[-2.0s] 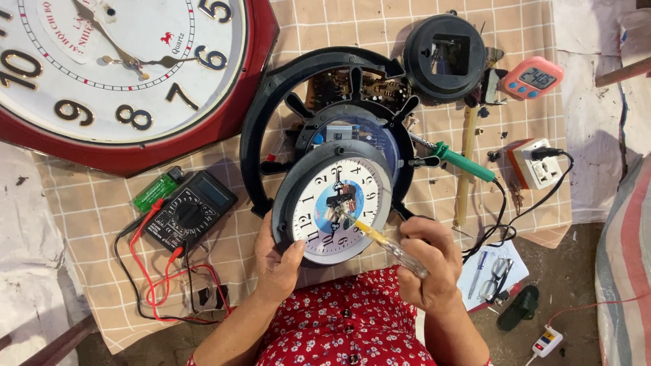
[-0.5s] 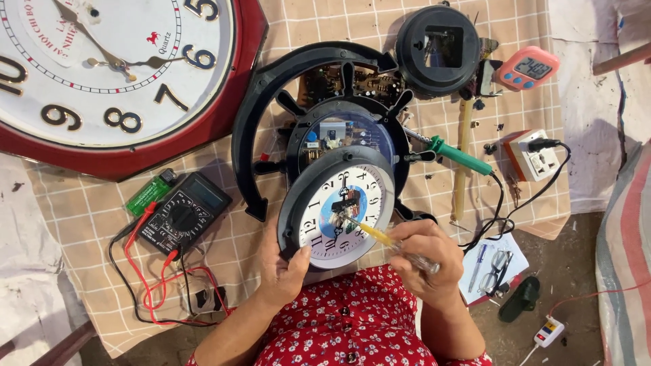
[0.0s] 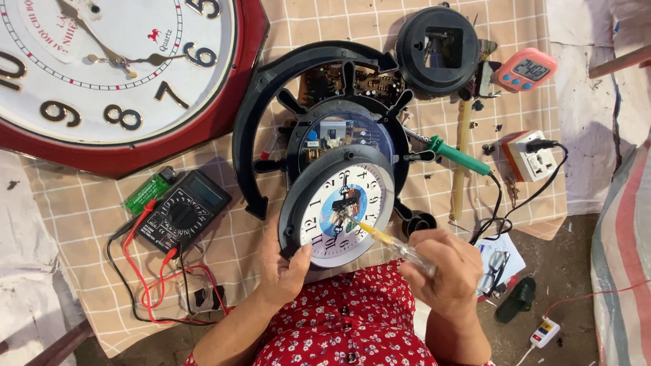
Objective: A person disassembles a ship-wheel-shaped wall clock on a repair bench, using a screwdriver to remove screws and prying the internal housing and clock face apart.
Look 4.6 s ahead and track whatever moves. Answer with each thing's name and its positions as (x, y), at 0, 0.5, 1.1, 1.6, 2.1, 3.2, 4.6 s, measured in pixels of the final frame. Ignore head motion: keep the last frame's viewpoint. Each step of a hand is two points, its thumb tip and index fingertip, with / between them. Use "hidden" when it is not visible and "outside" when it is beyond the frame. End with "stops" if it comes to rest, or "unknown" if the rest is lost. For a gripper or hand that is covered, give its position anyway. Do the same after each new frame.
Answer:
small round clock face with dark rim: (338, 207) (334, 202) (340, 183) (343, 134) (336, 132) (331, 146) (344, 142)
yellow screwdriver with clear handle: (389, 242) (382, 245) (392, 236) (407, 167) (399, 175) (384, 192) (402, 191)
left hand: (307, 245)/(299, 211) (302, 236)/(297, 201) (312, 218)/(309, 188) (310, 164)/(296, 121) (311, 166)/(301, 132) (308, 176)/(294, 147) (311, 169)/(307, 137)
right hand: (405, 264)/(418, 255) (395, 262)/(396, 258) (405, 252)/(401, 252) (425, 184)/(434, 178) (407, 187)/(416, 184) (395, 207)/(392, 205) (417, 210)/(419, 206)

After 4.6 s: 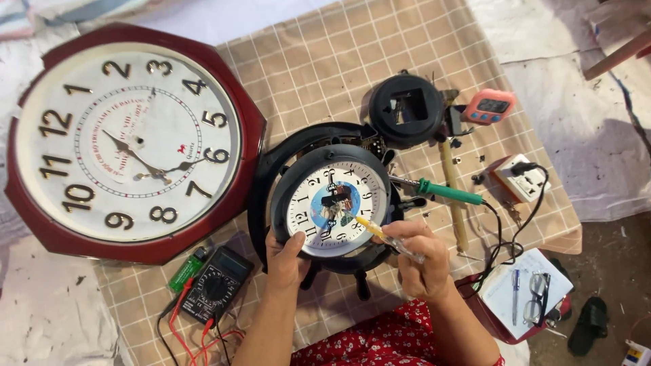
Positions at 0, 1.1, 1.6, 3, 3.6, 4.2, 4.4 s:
small round clock face with dark rim: (332, 202) (331, 202) (328, 203) (332, 205) (260, 195) (297, 201) (311, 204)
yellow screwdriver with clear handle: (384, 237) (370, 237) (375, 225) (384, 229) (389, 225) (393, 230) (393, 230)
left hand: (308, 230)/(301, 204) (308, 234)/(306, 208) (307, 236)/(304, 209) (316, 236)/(309, 214) (248, 246)/(220, 196) (279, 248)/(248, 197) (289, 248)/(266, 206)
right hand: (400, 251)/(402, 247) (385, 253)/(386, 249) (394, 236)/(401, 228) (410, 248)/(405, 231) (417, 222)/(408, 224) (453, 165)/(452, 163) (435, 142)/(449, 127)

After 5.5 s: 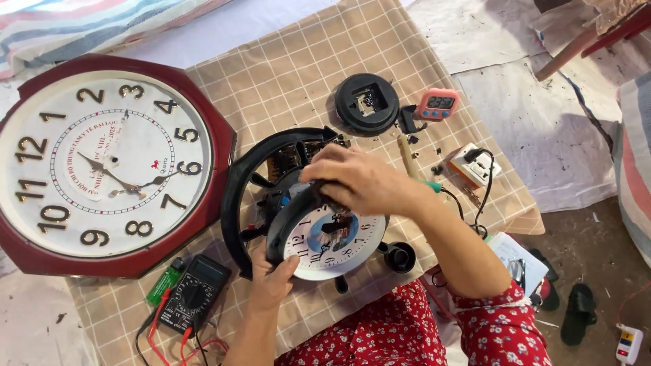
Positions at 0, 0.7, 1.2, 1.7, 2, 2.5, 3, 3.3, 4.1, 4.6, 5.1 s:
small round clock face with dark rim: (330, 230) (315, 223) (339, 246) (313, 222) (288, 209) (270, 203) (223, 210) (271, 259) (272, 207) (292, 215) (295, 215)
yellow screwdriver with clear handle: (353, 215) (353, 215) (353, 215) (353, 215) (353, 215) (353, 215) (353, 215) (353, 215) (366, 197) (358, 234) (321, 228)
dark crumpled scouring pad: (323, 191) (395, 192) (377, 180) (435, 185) (365, 228) (324, 268) (397, 103) stops
left hand: (296, 255)/(298, 244) (278, 259)/(267, 229) (284, 249)/(299, 236) (253, 249)/(262, 242) (229, 249)/(248, 208) (231, 264)/(245, 209) (179, 266)/(180, 202) (234, 271)/(191, 257) (225, 245)/(235, 220) (250, 243)/(262, 221) (254, 242)/(265, 220)
right hand: (324, 189)/(306, 184) (374, 215)/(380, 184) (393, 181)/(380, 167) (447, 188)/(443, 175) (381, 218)/(364, 200) (332, 263)/(321, 262) (405, 114)/(403, 93) (388, 152)/(378, 142) (395, 213)/(392, 204) (395, 234)/(396, 235) (356, 239)/(356, 241)

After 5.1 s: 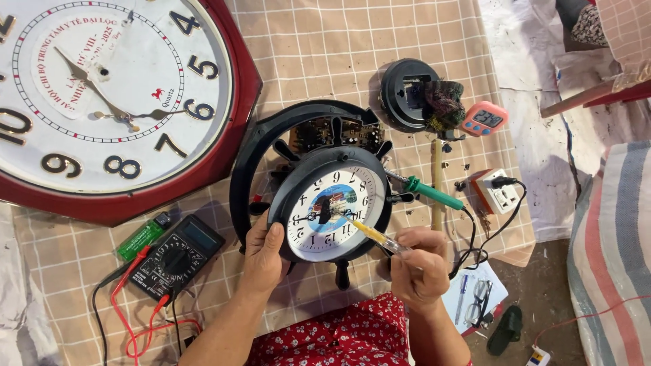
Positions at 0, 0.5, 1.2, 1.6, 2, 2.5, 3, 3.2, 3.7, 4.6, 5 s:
small round clock face with dark rim: (329, 205) (326, 202) (318, 200) (324, 205) (315, 203) (308, 201) (314, 202) (332, 204) (329, 205) (318, 204) (314, 199)
yellow screwdriver with clear handle: (379, 238) (367, 240) (397, 238) (414, 243) (419, 247) (419, 254) (428, 246) (401, 244) (398, 243) (411, 236) (410, 231)
left hand: (277, 225)/(290, 200) (276, 227)/(283, 201) (269, 226)/(269, 198) (274, 230)/(272, 197) (270, 226)/(261, 200) (257, 226)/(263, 209) (265, 229)/(258, 206) (274, 219)/(285, 203) (274, 222)/(277, 198) (257, 229)/(260, 223) (278, 227)/(283, 190)
right hand: (398, 252)/(402, 256) (384, 265)/(374, 265) (381, 256)/(377, 262) (384, 259)/(388, 265) (387, 265)/(388, 258) (392, 286)/(378, 269) (394, 264)/(402, 245) (381, 264)/(380, 253) (380, 258)/(389, 242) (397, 261)/(395, 249) (407, 259)/(397, 246)

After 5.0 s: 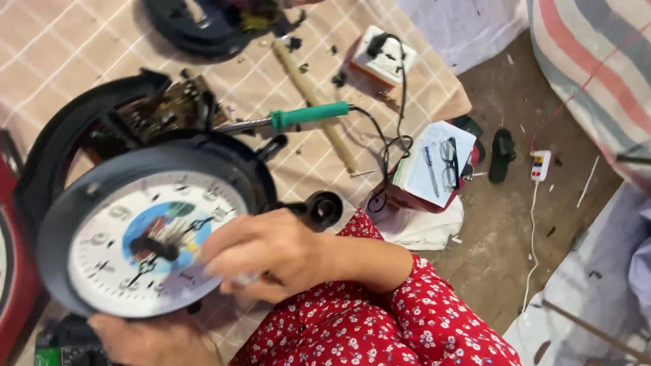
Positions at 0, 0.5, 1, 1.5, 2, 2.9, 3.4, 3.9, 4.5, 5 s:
small round clock face with dark rim: (151, 234) (130, 239) (157, 268) (161, 323) (37, 282) (42, 202) (43, 209) (48, 211) (40, 214) (57, 206)
yellow screwdriver with clear handle: (203, 256) (226, 247) (241, 292) (327, 247) (205, 151) (158, 111) (170, 116) (175, 119) (184, 145) (187, 156)
left hand: (91, 322)/(109, 247) (129, 284)/(76, 293) (102, 360)/(105, 305) outside outside outside outside (3, 285)/outside outside (28, 268)/(6, 231)
right hand: (227, 287)/(213, 274) (242, 279)/(229, 273) (269, 315)/(254, 305) (364, 237)/(356, 227) (238, 117)/(229, 104) (171, 87)/(171, 78) (182, 91)/(183, 83) (184, 98)/(188, 87) (194, 143)/(199, 130) (190, 169)/(202, 151)

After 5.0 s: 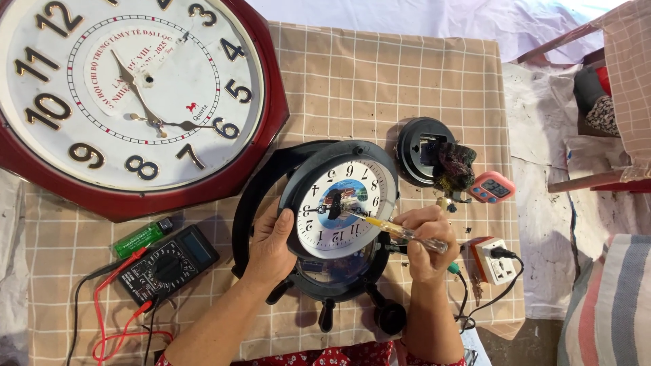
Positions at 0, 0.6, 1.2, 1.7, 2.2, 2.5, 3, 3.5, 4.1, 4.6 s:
small round clock face with dark rim: (339, 200) (342, 202) (341, 204) (343, 208) (217, 137) (165, 127) (166, 128) (166, 126) (174, 129) (174, 129)
yellow screwdriver with clear handle: (399, 231) (400, 242) (391, 245) (374, 245) (424, 273) (415, 281) stops
black ship-wheel clock frame: (329, 264) (329, 264) (329, 264) (329, 264) (329, 264) (329, 264) (329, 264) (329, 264) (329, 264) (340, 242)
left hand: (291, 211)/(302, 186) (294, 211)/(306, 186) (299, 212)/(307, 187) (291, 219)/(308, 191) (189, 190)/(153, 163) (91, 144)/(102, 129) (111, 138)/(85, 124) (124, 143)/(72, 122) (255, 229)/(242, 195) (273, 219)/(270, 209)
right hand: (413, 244)/(415, 238) (404, 253)/(414, 248) (395, 256)/(406, 253) (396, 240)/(408, 242) (435, 240)/(435, 224) (409, 235)/(403, 225) (403, 234)/(399, 223) (404, 235)/(401, 227) stops

